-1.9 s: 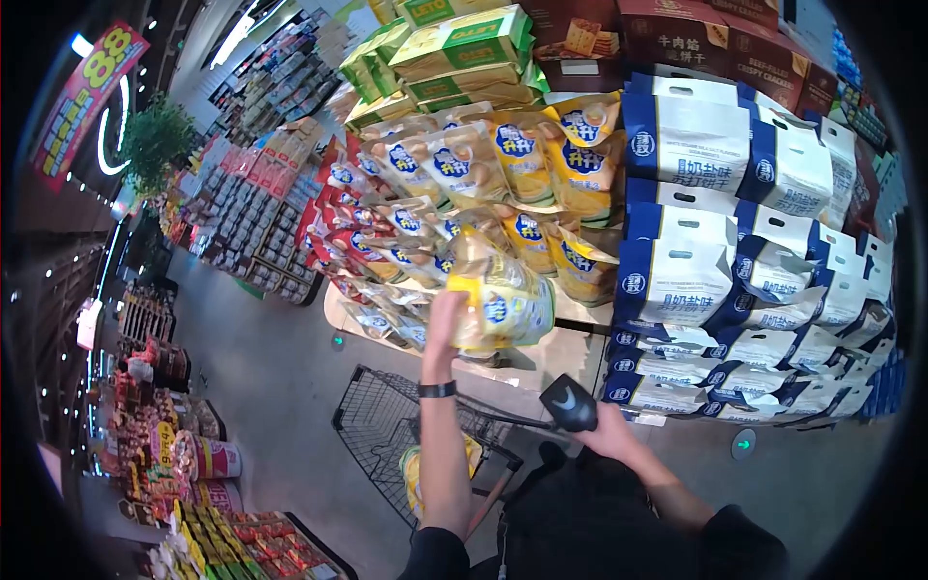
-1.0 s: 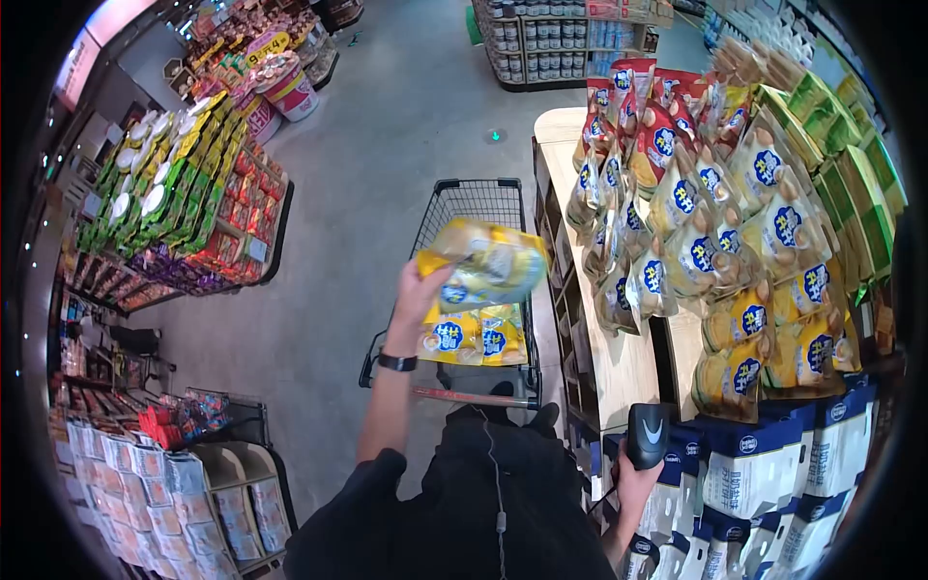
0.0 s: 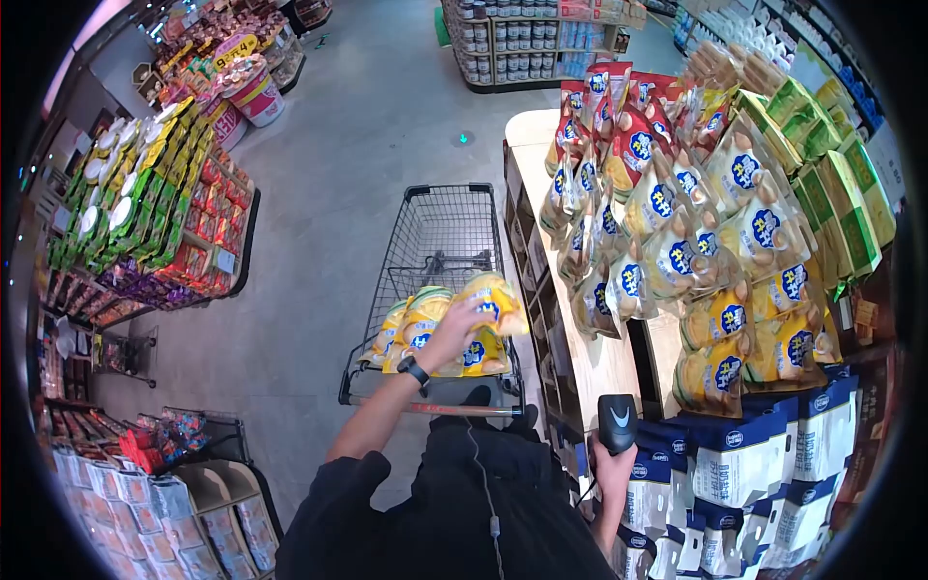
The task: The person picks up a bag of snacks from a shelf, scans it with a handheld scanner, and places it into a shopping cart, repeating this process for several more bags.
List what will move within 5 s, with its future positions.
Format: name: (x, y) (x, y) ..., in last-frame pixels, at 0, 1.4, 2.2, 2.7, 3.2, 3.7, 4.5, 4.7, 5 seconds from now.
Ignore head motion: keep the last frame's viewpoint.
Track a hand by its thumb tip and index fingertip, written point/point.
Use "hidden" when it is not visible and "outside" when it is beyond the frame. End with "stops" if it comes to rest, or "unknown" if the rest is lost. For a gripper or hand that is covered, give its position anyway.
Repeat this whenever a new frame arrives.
black handheld barcode scanner: (618, 422) (620, 440) (631, 464) (680, 455) (640, 432) (602, 402) (557, 414) (551, 411) (551, 409)
yellow snack bag: (492, 304) (479, 334) stops
yellow snack bag: (712, 377) (712, 377) (702, 360) (668, 333) (425, 285) (377, 307) (387, 323) stops
left hand: (477, 328)/(489, 320) (689, 364)/(673, 374) (716, 359)/(715, 356) (674, 308)/(692, 294) (399, 301)/(399, 286) (349, 311)/(353, 302) (384, 356)/(387, 356) (381, 353)/(384, 355) (379, 351)/(382, 349)
right hand: (595, 436)/(602, 437) (600, 461)/(615, 446) (611, 478)/(623, 469) (660, 476)/(674, 461) (615, 444)/(623, 447) (577, 426)/(585, 421) (536, 433)/(544, 438) (527, 431)/(536, 433) (529, 429)/(537, 432)

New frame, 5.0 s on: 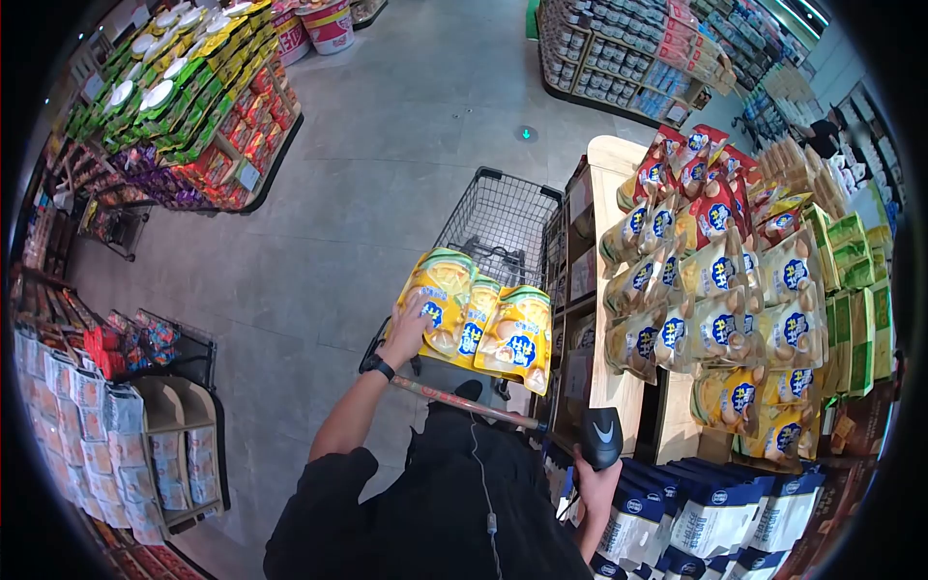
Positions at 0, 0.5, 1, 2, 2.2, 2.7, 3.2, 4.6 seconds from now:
black handheld barcode scanner: (602, 436) (604, 432) (588, 429) (644, 496) (652, 502) (658, 512) (656, 506) (616, 458)
yellow snack bag: (436, 300) (442, 294) (495, 279) (658, 411) (693, 418) (714, 434) (708, 440) (708, 440)
left hand: (421, 329)/(426, 328) (425, 316)/(427, 304) (442, 258)/(455, 268) (667, 413)/(667, 414) (708, 422)/(708, 423) (729, 446)/(724, 428) (722, 445)/(713, 450) (512, 345)/(519, 338)
right hand: (576, 451)/(582, 454) (579, 445)/(583, 450) (567, 451)/(579, 435) (621, 508)/(636, 497) (631, 516)/(643, 506) (640, 524)/(651, 514) (638, 521)/(651, 509) (590, 468)/(597, 466)

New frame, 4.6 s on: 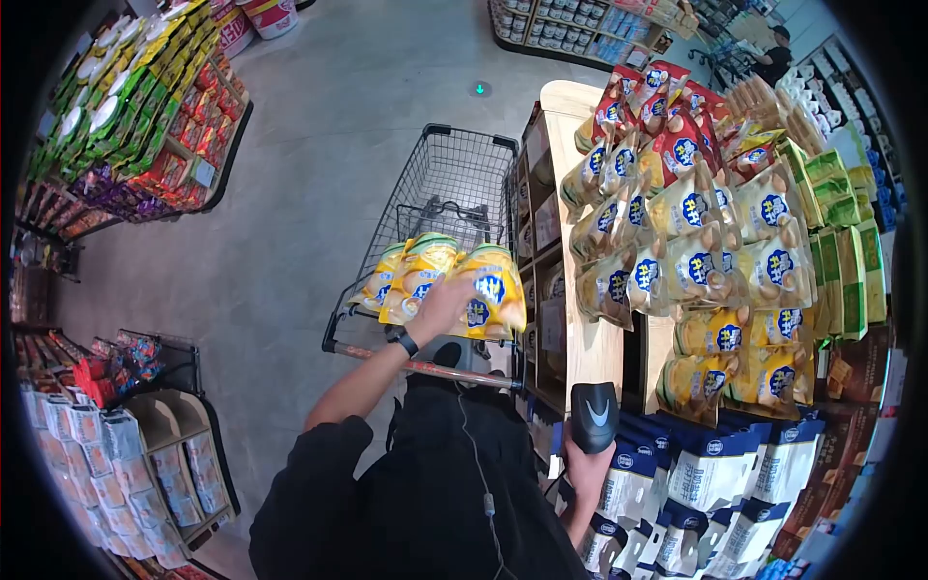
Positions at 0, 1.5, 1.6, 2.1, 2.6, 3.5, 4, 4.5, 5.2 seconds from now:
black handheld barcode scanner: (593, 415) (634, 461) (639, 462) (650, 469) (648, 455) (593, 396) (555, 396) (606, 418) (637, 480)
yellow snack bag: (490, 293) (669, 358) (680, 359) (707, 332) (695, 334) stops
yellow snack bag: (420, 275) (420, 275) (420, 275) (420, 275) (420, 275) (436, 266) (476, 275) (517, 313) (623, 388)
left hand: (470, 302)/(477, 293) (678, 355)/(682, 356) (690, 359)/(693, 359) (726, 355)/(719, 352) (654, 375)/(657, 366) (414, 270)/(415, 267) (433, 220)/(451, 223) (536, 301)/(539, 309) (662, 392)/(654, 391)
right hand: (565, 428)/(574, 425) (612, 466)/(626, 455) (617, 468)/(631, 458) (633, 474)/(642, 468) (628, 459)/(628, 462) (565, 411)/(570, 416) (535, 420)/(546, 399) (583, 435)/(597, 419) (620, 483)/(622, 482)

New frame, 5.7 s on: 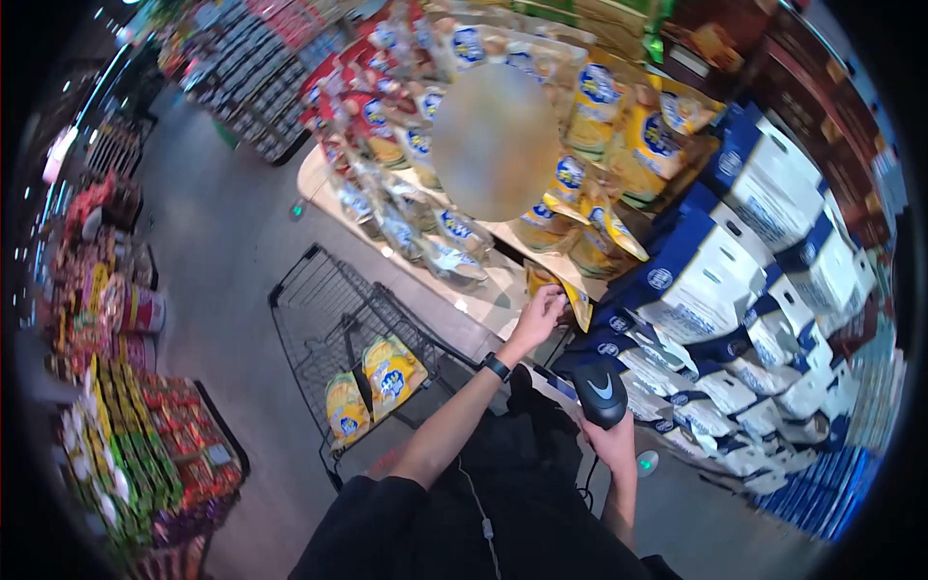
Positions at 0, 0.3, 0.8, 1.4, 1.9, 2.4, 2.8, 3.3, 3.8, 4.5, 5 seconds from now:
black handheld barcode scanner: (600, 393) (559, 382) (478, 394) (426, 424) (444, 422) (553, 398) (570, 391) (580, 385) (581, 391) (577, 396) (577, 400)
yellow snack bag: (393, 374) (393, 374) (390, 372) (320, 359) (361, 376) (480, 334) (512, 286) (508, 284) (511, 287) stops
left hand: (562, 300)/(558, 291) (447, 366)/(437, 353) (390, 414)/(388, 404) (272, 389)/(284, 378) (301, 397)/(315, 383) (448, 352)/(461, 355) (510, 297)/(515, 303) (522, 304)/(520, 299) (528, 298)/(493, 282) (456, 290)/(460, 292) (422, 243)/(417, 251)
right hand: (578, 417)/(584, 414) (542, 412)/(551, 408) (472, 423)/(484, 423) (429, 456)/(425, 433) (437, 450)/(439, 423) (531, 425)/(541, 421) (549, 416)/(559, 417) (559, 411)/(568, 409) (560, 416)/(569, 419) (557, 423)/(566, 428) (558, 424)/(567, 430)

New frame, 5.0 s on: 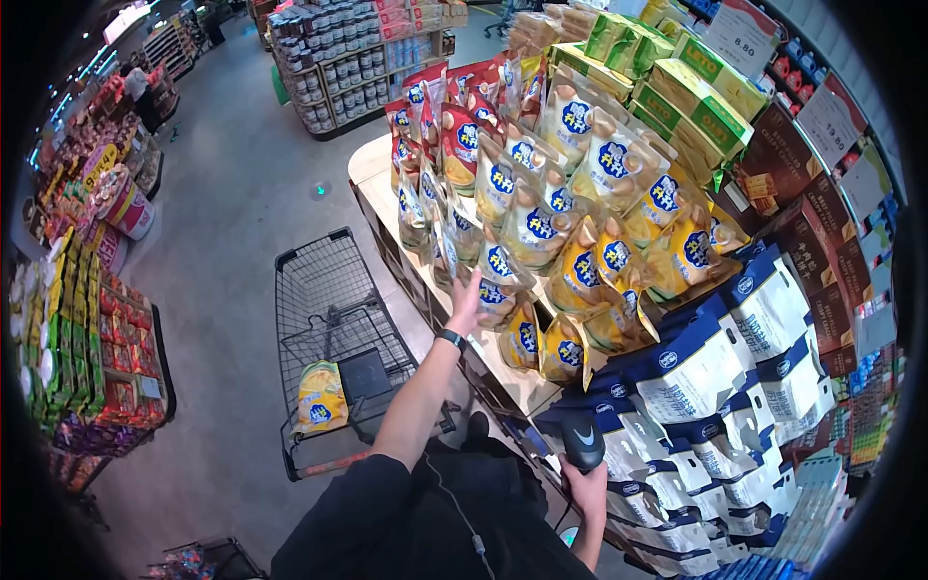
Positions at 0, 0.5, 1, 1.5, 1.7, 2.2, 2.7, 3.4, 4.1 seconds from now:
black handheld barcode scanner: (583, 441) (573, 439) (573, 439) (533, 417) (517, 414) (483, 418) (469, 444) (547, 439) (581, 455)
yellow snack bag: (320, 399) (320, 399) (320, 399) (317, 401) (321, 404) (322, 392) (386, 393) (436, 389) (481, 397)
left hand: (478, 267)/(461, 274) (508, 324)/(480, 318) (441, 382)/(429, 364) (324, 434)/(324, 422) (323, 432)/(322, 427) (308, 401)/(308, 398) (352, 388)/(370, 379) (390, 376)/(410, 363) (445, 381)/(460, 363)
right hand: (561, 459)/(567, 466) (554, 457)/(559, 465) (554, 456)/(559, 463) (520, 441)/(526, 440) (507, 438)/(512, 437) (473, 446)/(480, 431) (453, 470)/(466, 447) (534, 468)/(541, 445) (573, 483)/(581, 461)

